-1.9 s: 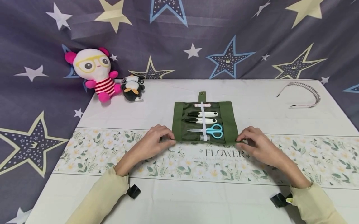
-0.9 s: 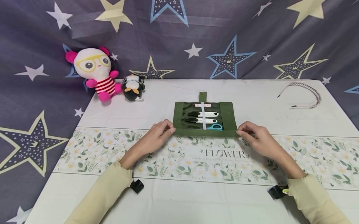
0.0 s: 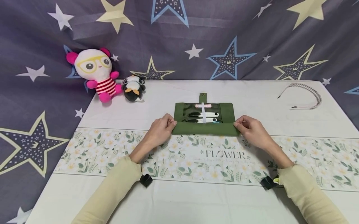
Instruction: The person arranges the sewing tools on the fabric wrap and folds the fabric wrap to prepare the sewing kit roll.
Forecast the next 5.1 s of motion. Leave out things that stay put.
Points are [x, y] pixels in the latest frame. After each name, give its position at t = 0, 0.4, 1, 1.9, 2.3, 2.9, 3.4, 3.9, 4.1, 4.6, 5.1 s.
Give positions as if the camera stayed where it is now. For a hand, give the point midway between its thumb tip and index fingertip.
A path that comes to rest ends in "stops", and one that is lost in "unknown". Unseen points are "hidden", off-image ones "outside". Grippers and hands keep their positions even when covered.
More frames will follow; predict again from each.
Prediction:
left hand: [173, 122] [173, 122] [177, 131] [175, 130] [175, 130] [174, 123] [175, 118] [174, 121] [174, 120] [173, 118] [174, 117]
right hand: [230, 124] [229, 124] [230, 124] [229, 132] [230, 131] [232, 124] [229, 120] [228, 119] stops

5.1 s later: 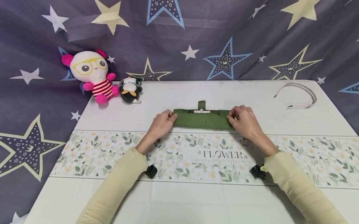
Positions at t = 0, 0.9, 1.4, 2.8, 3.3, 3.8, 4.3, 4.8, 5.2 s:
right hand: [224, 117] [201, 100] [200, 100] [200, 111] [200, 118] [200, 122] [200, 120] [201, 125] [201, 128]

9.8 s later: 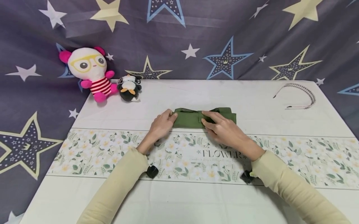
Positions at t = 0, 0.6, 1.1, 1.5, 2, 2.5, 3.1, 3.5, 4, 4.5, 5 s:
right hand: [200, 125] [202, 122] [200, 121] [199, 121] [199, 115] [201, 117] [200, 119] [200, 119] [199, 123] stops

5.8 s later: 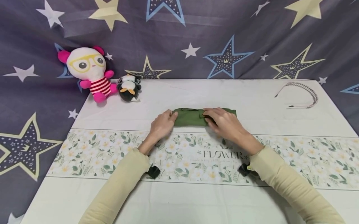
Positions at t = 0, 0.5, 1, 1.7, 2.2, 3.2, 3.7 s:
right hand: [201, 116] [201, 116] [201, 121] [200, 123] [199, 121] [230, 115] [230, 117]

